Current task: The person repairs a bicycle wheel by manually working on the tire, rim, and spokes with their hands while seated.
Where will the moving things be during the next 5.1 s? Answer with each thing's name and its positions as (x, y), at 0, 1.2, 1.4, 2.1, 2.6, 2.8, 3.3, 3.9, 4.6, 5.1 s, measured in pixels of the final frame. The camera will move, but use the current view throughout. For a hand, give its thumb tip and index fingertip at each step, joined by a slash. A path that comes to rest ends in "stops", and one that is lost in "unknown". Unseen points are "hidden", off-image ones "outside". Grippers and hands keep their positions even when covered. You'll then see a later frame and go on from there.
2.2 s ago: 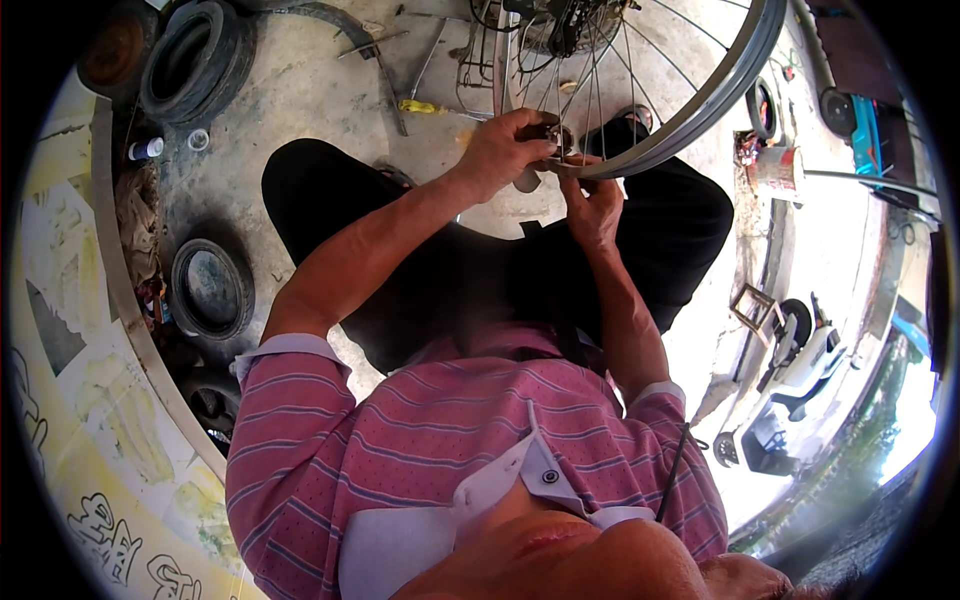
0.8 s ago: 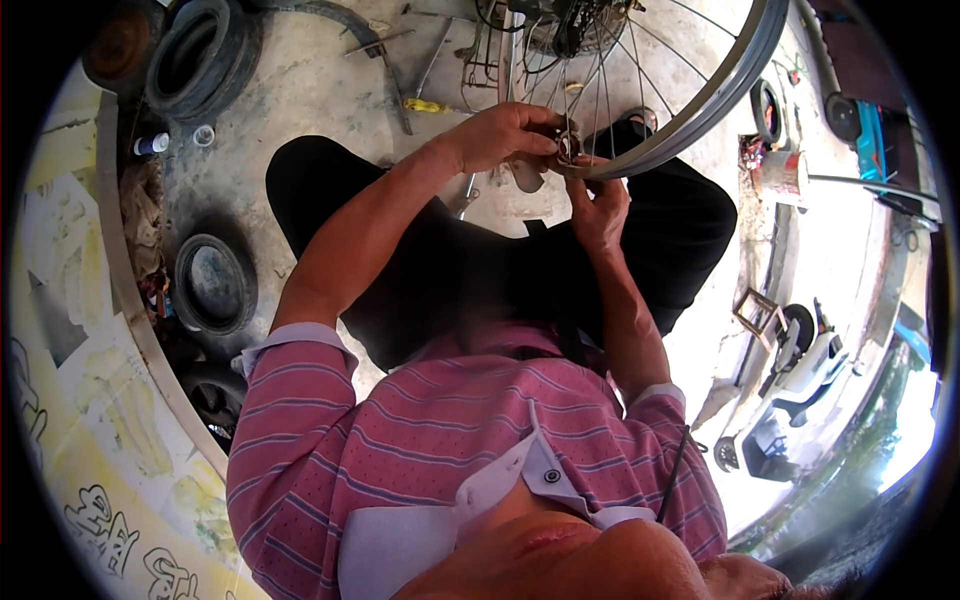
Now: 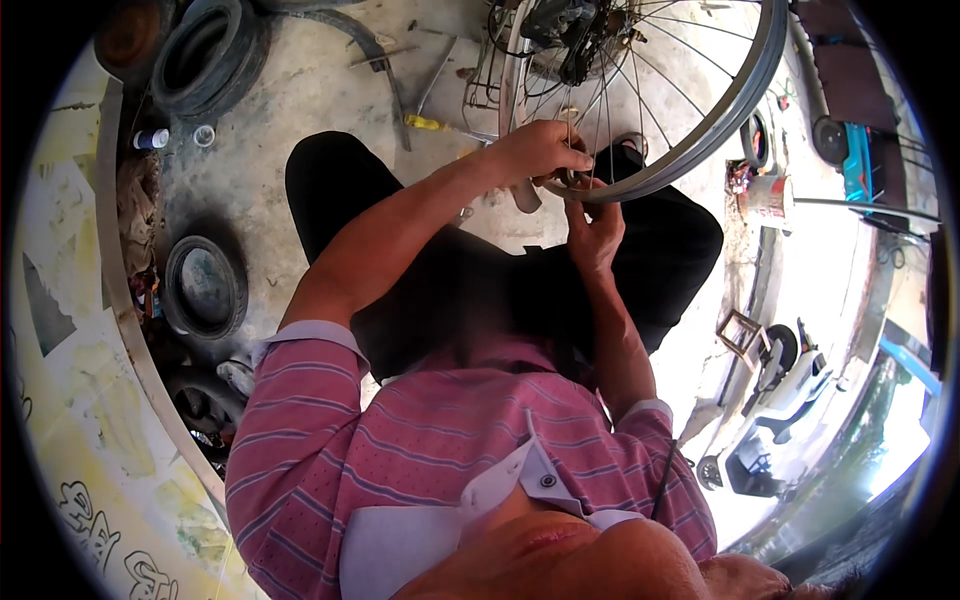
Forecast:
silver spoked bicycle wheel: (633, 36) (621, 48) (627, 44) (625, 26) (620, 30) (621, 30) (624, 29) (624, 27) stops
small round metal spoke wrench: (574, 168) (554, 176) (558, 174) (562, 168) (558, 172) (556, 171) (555, 168) (550, 176) (559, 162) (565, 162)
left hand: (576, 163)/(569, 148) (564, 173)/(557, 170) (570, 169)/(555, 166) (556, 172)/(570, 163) (569, 167)/(549, 162) (566, 166)/(543, 162) (561, 163)/(558, 159) (561, 171)/(557, 171) (569, 160)/(555, 158) (572, 159)/(549, 145)
right hand: (568, 194)/(585, 177) (558, 196)/(570, 190) (559, 195)/(570, 188) (558, 195)/(570, 185) (556, 193)/(568, 187) (556, 193)/(568, 186) (555, 194)/(566, 185) (559, 193)/(569, 186) (558, 193)/(568, 178) (560, 189)/(569, 178)

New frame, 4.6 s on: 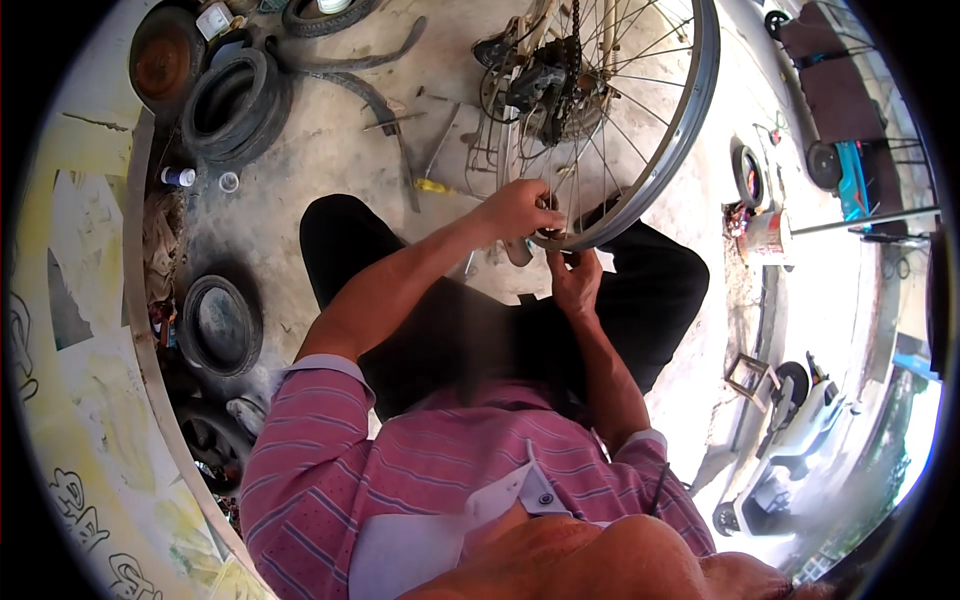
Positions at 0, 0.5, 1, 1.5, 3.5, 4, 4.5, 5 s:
silver spoked bicycle wheel: (606, 78) (606, 82) (604, 83) (602, 79) (609, 90) stops
small round metal spoke wrench: (550, 219) (555, 218) (561, 217) (566, 216) (553, 219) (543, 198) (524, 174) hidden
left hand: (559, 217)/(547, 215) (562, 216)/(542, 204) (561, 217)/(544, 204) (557, 228)/(572, 212) (543, 213)/(546, 211) (534, 193)/(533, 185) (522, 176)/(516, 170) (504, 198)/(496, 207)
right hand: (550, 248)/(560, 234) (552, 244)/(561, 234) (554, 243)/(562, 237) (562, 247)/(567, 237) (554, 246)/(564, 235) (552, 249)/(561, 237) (555, 252)/(563, 236) (596, 232)/(594, 224)

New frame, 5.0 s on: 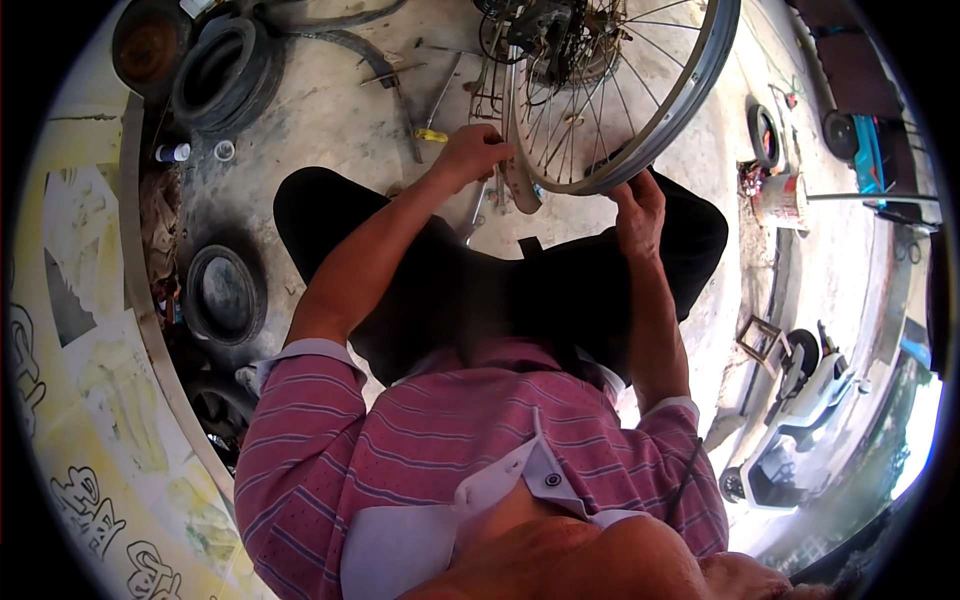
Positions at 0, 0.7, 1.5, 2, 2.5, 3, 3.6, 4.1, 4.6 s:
left hand: (510, 143)/(501, 153) (519, 164)/(495, 161) stops
right hand: (610, 178)/(607, 169) (586, 154)/(579, 162) (597, 141)/(590, 151) (582, 148)/(580, 151) (570, 150)/(574, 154) (598, 141)/(588, 146) (569, 151)/(569, 158) (604, 137)/(592, 144) (564, 155)/(571, 162)

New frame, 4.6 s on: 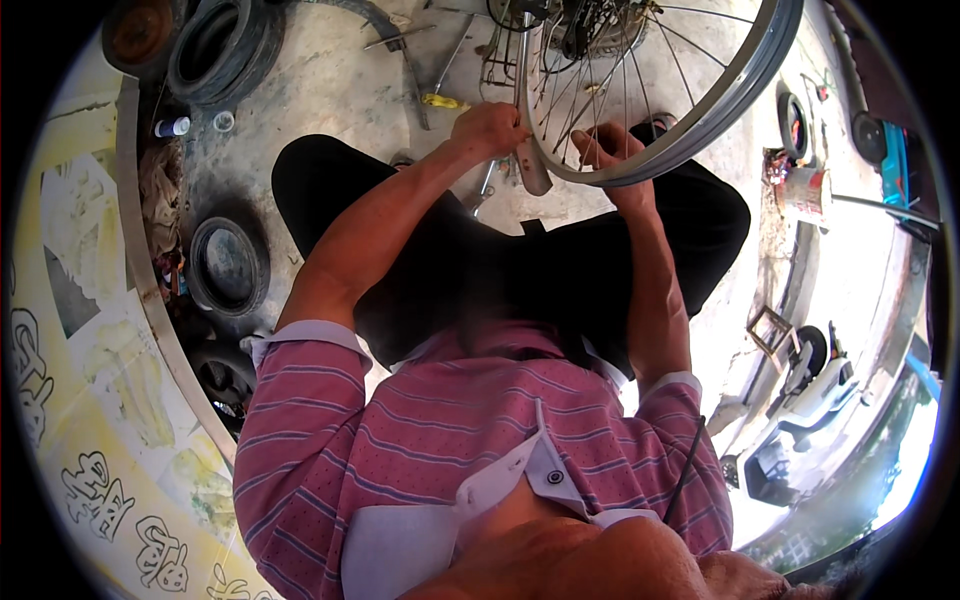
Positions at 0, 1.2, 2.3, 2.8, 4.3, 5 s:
right hand: (579, 133)/(587, 141) (601, 117)/(600, 131) (625, 118)/(610, 127) (576, 131)/(581, 144) (605, 129)/(597, 135) (589, 126)/(583, 127)

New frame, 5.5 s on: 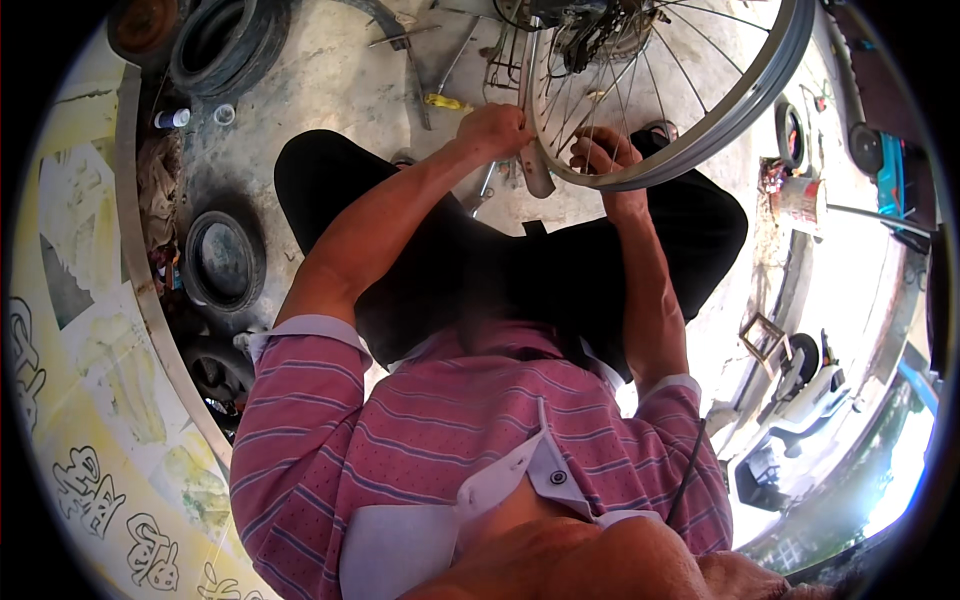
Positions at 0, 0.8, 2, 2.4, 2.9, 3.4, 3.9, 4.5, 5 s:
silver spoked bicycle wheel: (660, 27) (660, 30) (658, 21) (656, 12) (650, 11) (646, 10) (645, 8) (643, 12) (636, 11)
left hand: (532, 136)/(516, 134) (533, 136)/(514, 133) (532, 135)/(516, 132) (533, 134)/(518, 131) (534, 133)/(521, 129) (536, 134)/(524, 130) (534, 135)/(520, 130) (580, 110)/(565, 126) (610, 104)/(590, 127)
right hand: (583, 140)/(576, 133) (603, 130)/(581, 129) (581, 146)/(567, 145) (611, 151)/(586, 153) (665, 145)/(659, 121) (811, 109)/(712, 70) (813, 23)/outside (795, 56)/(735, 22) (799, 69)/(737, 35)

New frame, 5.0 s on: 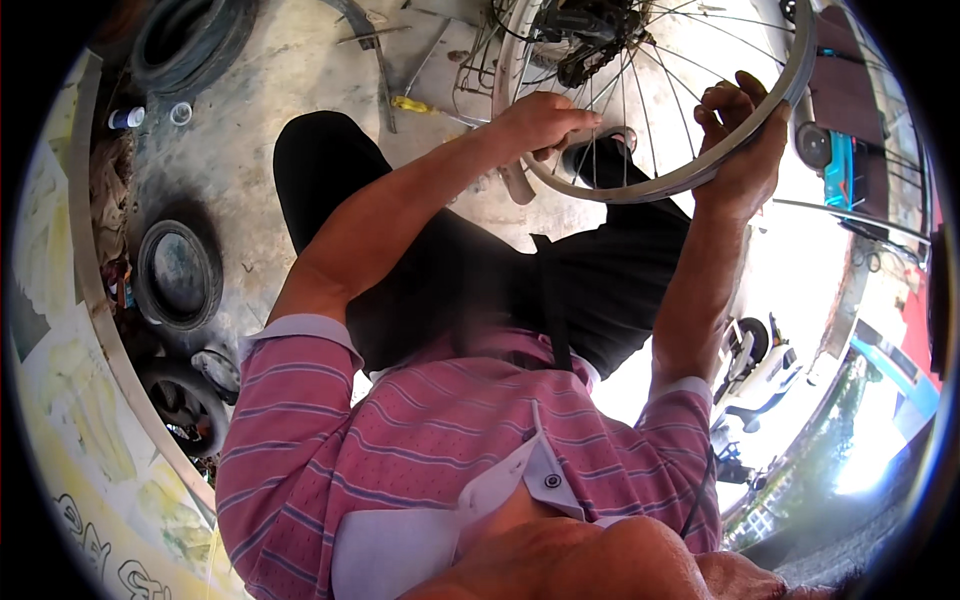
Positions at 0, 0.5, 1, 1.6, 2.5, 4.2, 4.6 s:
silver spoked bicycle wheel: (645, 42) (646, 38) (651, 43) (655, 59) (657, 69) stops
small round metal spoke wrench: hidden hidden (542, 145) (549, 156) (565, 162) (554, 159) (561, 162)
left hand: (597, 119)/(574, 139) (598, 121)/(570, 138) (556, 130)/(548, 131) (552, 144)/(551, 148) (560, 168)/(578, 160) (547, 159)/(561, 143) (553, 166)/(560, 147)
right hand: (783, 111)/(731, 74) (785, 111)/(732, 73) (786, 107)/(736, 73) (784, 108)/(732, 67) (797, 83)/(751, 61) stops

